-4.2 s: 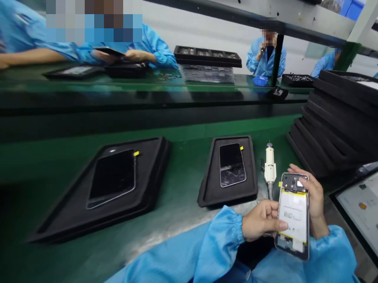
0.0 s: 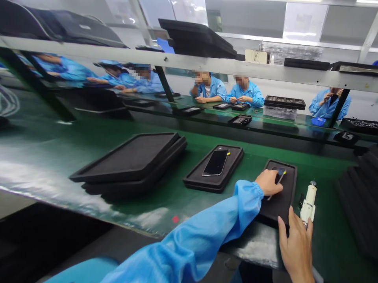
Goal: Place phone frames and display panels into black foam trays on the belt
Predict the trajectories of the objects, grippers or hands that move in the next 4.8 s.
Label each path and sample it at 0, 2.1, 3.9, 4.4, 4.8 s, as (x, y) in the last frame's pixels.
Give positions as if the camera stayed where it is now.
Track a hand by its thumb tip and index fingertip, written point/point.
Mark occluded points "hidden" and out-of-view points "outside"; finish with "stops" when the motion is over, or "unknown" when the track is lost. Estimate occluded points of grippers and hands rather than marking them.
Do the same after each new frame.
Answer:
black-screen phone with yellow tab: (276, 178) (266, 175) (204, 158) stops
open-backed phone with yellow tab: hidden hidden (355, 154) (355, 154) (324, 147)
black foam tray: (278, 193) (265, 184) (203, 164) stops
black foam tray: hidden hidden (355, 157) (355, 157) (322, 148)
left hand: (279, 185)/(278, 179) (243, 177)/(244, 173) (267, 183)/(270, 176) unknown

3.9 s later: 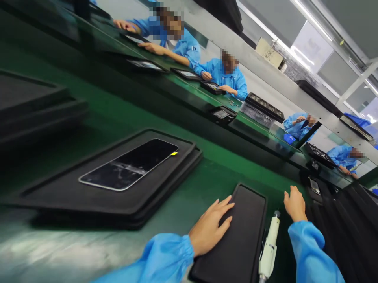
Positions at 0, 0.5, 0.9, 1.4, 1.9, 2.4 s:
open-backed phone with yellow tab: (315, 186) (315, 186) (291, 173) (259, 195) (246, 217) (246, 235)
black foam tray: (314, 189) (314, 189) (290, 174) (254, 207) (229, 237) (246, 264)

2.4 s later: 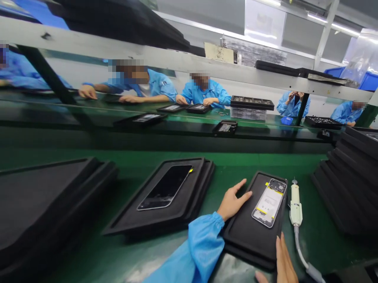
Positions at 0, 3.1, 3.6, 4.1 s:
open-backed phone with yellow tab: (270, 202) (244, 200) (282, 253) outside
left hand: (251, 193)/(248, 181) (247, 189)/(248, 193) (292, 243)/(285, 253) (366, 278)/(355, 246)

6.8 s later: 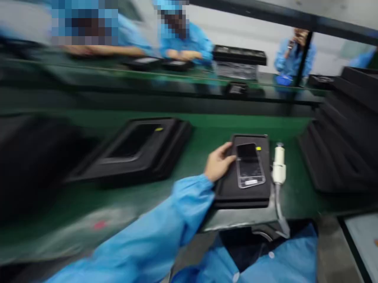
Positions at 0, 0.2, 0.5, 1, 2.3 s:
phone with yellow tab and white label: (250, 164) (250, 164) (244, 162) (264, 159) (253, 153)

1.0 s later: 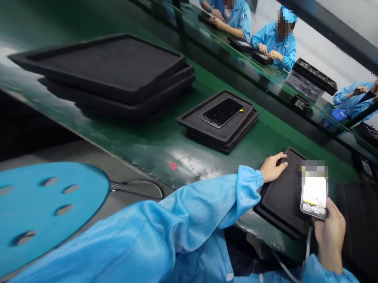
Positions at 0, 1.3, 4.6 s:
phone with yellow tab and white label: (314, 191) (310, 181) (244, 113)
black foam tray: (288, 193) (285, 190) (244, 120)
left hand: (286, 165)/(288, 156) (282, 171)/(286, 159) (279, 157)/(282, 149)
right hand: (325, 197)/(321, 195) (289, 184)/(290, 182) (336, 159)/(340, 161)

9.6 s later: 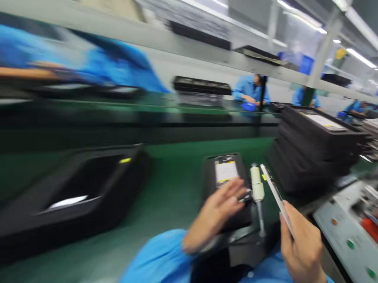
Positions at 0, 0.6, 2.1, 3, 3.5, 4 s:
open-backed phone with yellow tab: (278, 200) (226, 186) (241, 182) (237, 193) (211, 184) outside
open-backed phone with white battery: (226, 172) hidden (178, 170) (165, 175) (71, 206) (71, 206)
black foam tray: hidden hidden (219, 214) (232, 202) (194, 195) outside
black foam tray: (227, 185) (227, 185) (181, 184) (167, 187) (131, 198) (131, 198)
left hand: (231, 200)/(241, 179) (213, 172)/(236, 173) (159, 181)/(158, 171) (147, 181)/(147, 167) (169, 192)/(176, 176) outside
right hand: (285, 222)/(283, 209) (248, 196)/(241, 197) (239, 195)/(245, 184) (250, 201)/(253, 200) unknown

